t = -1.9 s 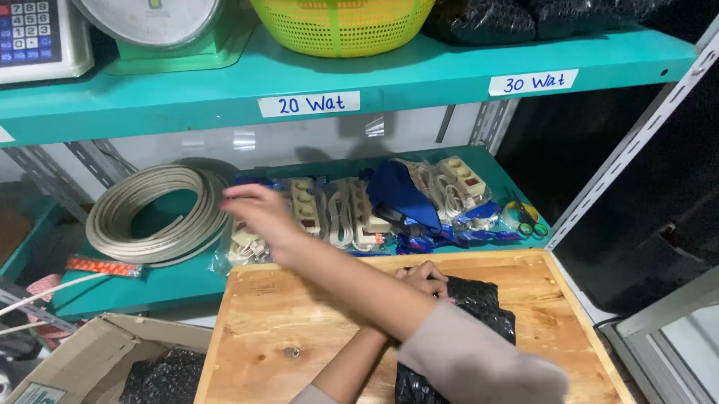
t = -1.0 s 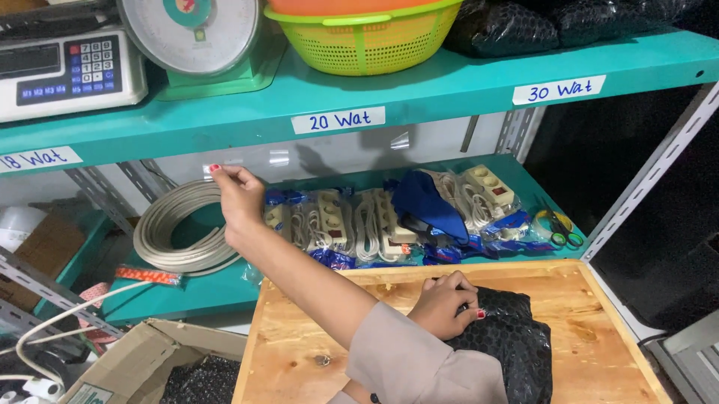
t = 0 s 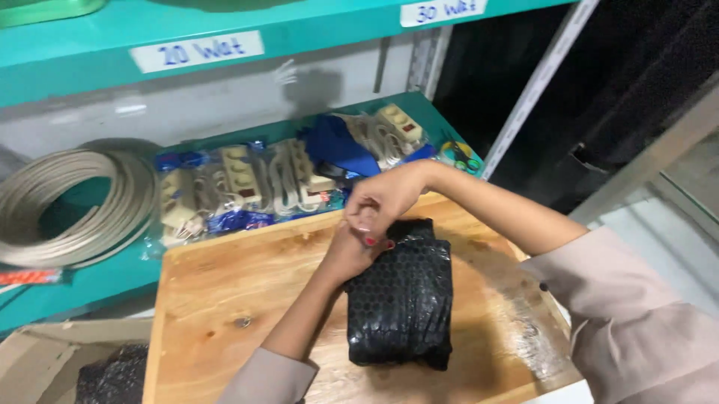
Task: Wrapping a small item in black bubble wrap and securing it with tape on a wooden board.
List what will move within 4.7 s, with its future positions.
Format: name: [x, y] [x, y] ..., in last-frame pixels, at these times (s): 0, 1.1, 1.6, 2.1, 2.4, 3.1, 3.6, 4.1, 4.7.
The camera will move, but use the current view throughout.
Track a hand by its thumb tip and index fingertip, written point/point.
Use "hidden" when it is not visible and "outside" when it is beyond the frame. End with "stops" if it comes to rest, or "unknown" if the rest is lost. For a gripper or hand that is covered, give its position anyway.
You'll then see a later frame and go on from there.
strip of clear tape: [366, 228] [391, 242] [390, 244] [390, 238] [389, 239] [387, 237] [391, 230] [392, 225] [394, 222]
left hand: [392, 237]/[387, 225] [390, 244]/[383, 247] [386, 242]/[383, 249] [395, 255]/[383, 236] [392, 256]/[383, 237] [390, 255]/[373, 237] [395, 250]/[396, 223] [429, 279]/[400, 227] [435, 281]/[402, 227]
right hand: [366, 245]/[369, 236] [395, 251]/[399, 229] [397, 256]/[400, 226] [394, 255]/[398, 231] [395, 235]/[398, 230] [392, 228]/[383, 226] [392, 225]/[387, 213] [392, 224]/[388, 204] [388, 224]/[393, 202]

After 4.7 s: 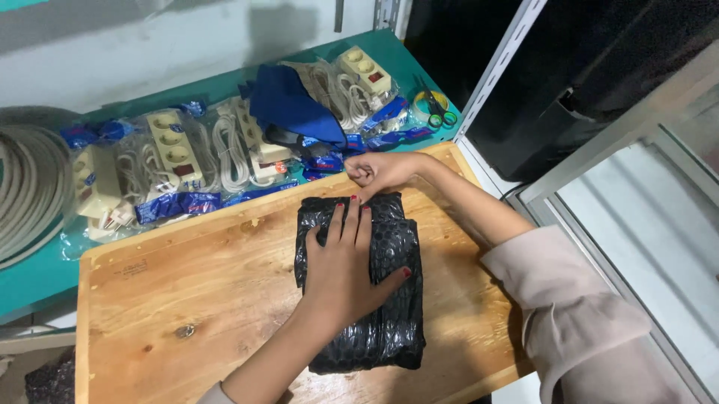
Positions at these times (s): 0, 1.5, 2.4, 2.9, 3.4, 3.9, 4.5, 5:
black bubble-wrapped package: [362, 285] [355, 282] [349, 282] [348, 293] [347, 298] [314, 358] [346, 325] [348, 328]
left hand: [407, 273]/[367, 209] [299, 249]/[268, 222] [306, 358]/[308, 369] [329, 352]/[300, 297] [363, 376]/[325, 310] outside/[274, 364] [332, 361]/[316, 335] [327, 359]/[311, 346]
right hand: [353, 201]/[358, 174] [419, 215]/[424, 193] [409, 343]/[420, 349] [388, 340]/[432, 266] [365, 322]/[360, 276] [382, 311]/[325, 303] [354, 374]/[353, 324] [350, 352]/[369, 326]

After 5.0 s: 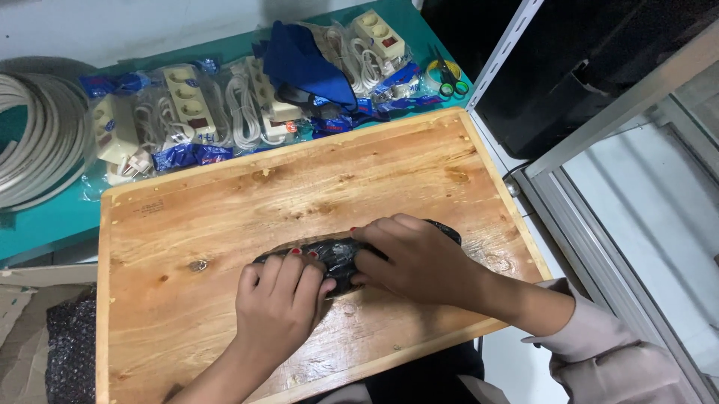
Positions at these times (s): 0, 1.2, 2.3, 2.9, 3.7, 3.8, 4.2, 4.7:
black bubble-wrapped package: [351, 258] [348, 259] [332, 236] [332, 236] [332, 236] [332, 236] [336, 240] [328, 245]
strip of clear tape: hidden hidden outside outside [346, 5] [406, 28] [408, 201] [417, 263]
left hand: [330, 281]/[315, 274] [368, 273]/[355, 237] outside outside [311, 74]/[282, 52] [357, 129]/[282, 60] [355, 213]/[338, 188] [361, 271]/[345, 207]
right hand: [351, 279]/[370, 260] [390, 279]/[368, 232] [299, 61]/[293, 64] outside [347, 6]/[348, 9] [413, 14]/[412, 16] [403, 197]/[411, 200] [413, 261]/[413, 256]

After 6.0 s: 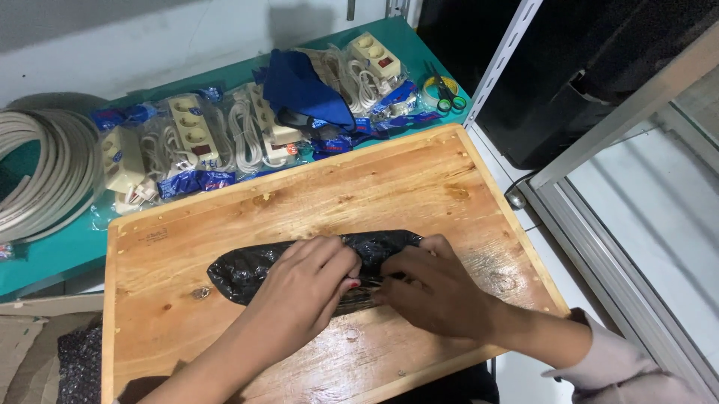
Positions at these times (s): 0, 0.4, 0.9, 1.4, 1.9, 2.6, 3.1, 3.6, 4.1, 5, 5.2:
black bubble-wrapped package: [324, 269] [321, 280] [319, 285] [322, 286] [318, 289] [311, 296] [312, 291] stops
strip of clear tape: [372, 286] [383, 276] [379, 262] [375, 255] hidden hidden hidden hidden hidden [374, 284] [375, 284]
left hand: [353, 276]/[347, 279] [356, 280]/[358, 274] [361, 285]/[356, 242] [361, 279]/[353, 255] [363, 298]/[359, 258] [354, 291]/[357, 267] [357, 284]/[353, 274] [346, 278]/[352, 269] [350, 274]/[351, 274] [365, 283]/[355, 270] [383, 318]/[364, 258]
right hand: [375, 283]/[386, 295] [401, 267]/[396, 267] [369, 287]/[374, 257] [368, 272]/[379, 245] [374, 279]/[396, 241] [383, 307]/[391, 295] [373, 306]/[397, 288] [370, 312]/[385, 292] [377, 303]/[384, 279] [382, 267]/[377, 259] [378, 275]/[372, 251]

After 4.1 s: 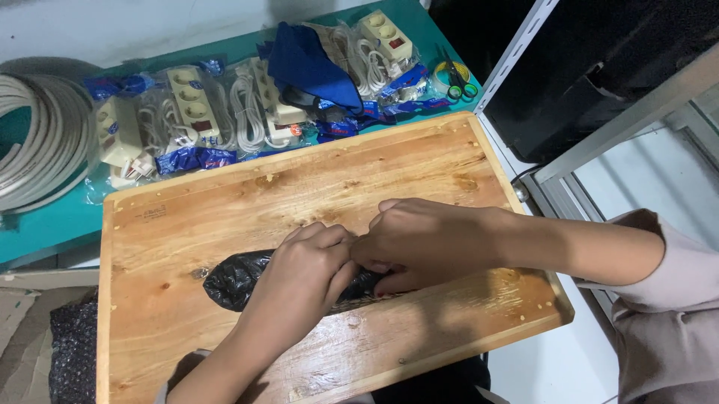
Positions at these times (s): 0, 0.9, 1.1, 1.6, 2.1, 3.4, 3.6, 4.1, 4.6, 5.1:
strip of clear tape: hidden [382, 273] [384, 273] [385, 270] [391, 265] [400, 260] [399, 261] [391, 268] [391, 276] [386, 278]
left hand: [358, 261]/[359, 262] [373, 272]/[362, 257] [390, 307]/[372, 246] [385, 306]/[370, 251] [386, 312]/[378, 245] [385, 298]/[372, 268] [386, 303]/[372, 257] [385, 301]/[369, 275] [388, 309]/[374, 273] [387, 315]/[374, 254]
right hand: [384, 292]/[393, 269] [390, 256]/[387, 248] [387, 263]/[382, 239] [384, 258]/[388, 218] [383, 246]/[364, 195] [398, 249]/[402, 254] [395, 242]/[403, 253] [388, 240]/[404, 251] [382, 250]/[402, 260] [384, 256]/[395, 261]

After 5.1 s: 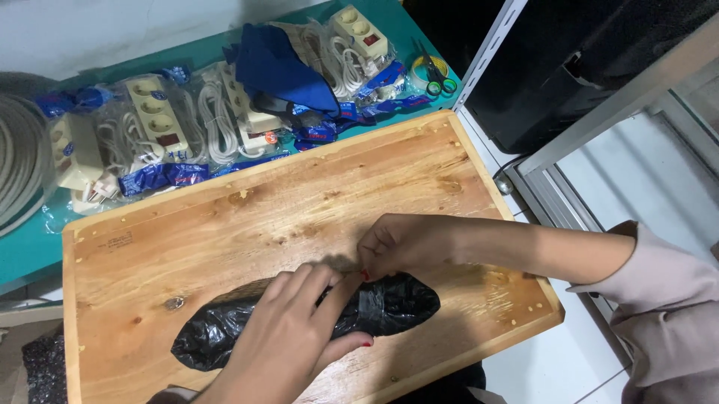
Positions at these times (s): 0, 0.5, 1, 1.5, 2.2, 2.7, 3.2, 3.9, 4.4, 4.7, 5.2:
black bubble-wrapped package: [306, 321] [305, 315] [306, 299] [305, 291] [288, 280] [288, 280] [288, 280] [298, 274] [309, 301] [342, 343] [344, 350]
strip of clear tape: [370, 301] [368, 301] [367, 290] [369, 263] hidden hidden hidden hidden hidden hidden hidden
strip of clear tape: hidden hidden hidden hidden hidden outside outside [232, 180] hidden hidden hidden
left hand: [373, 341]/[355, 278] [370, 335]/[365, 273] [346, 343]/[337, 260] [242, 313]/[205, 260] [47, 160]/[87, 146] outside outside [247, 252]/[215, 239] [282, 323]/[244, 280] outside/[274, 371] [308, 394]/[279, 387]
right hand: [366, 277]/[378, 283] [401, 229]/[383, 229] [389, 322]/[384, 269] [402, 275]/[383, 243] [267, 111]/[264, 100] outside outside [222, 168]/[238, 187] [320, 323]/[332, 315] outside/[361, 387] outside/[340, 398]

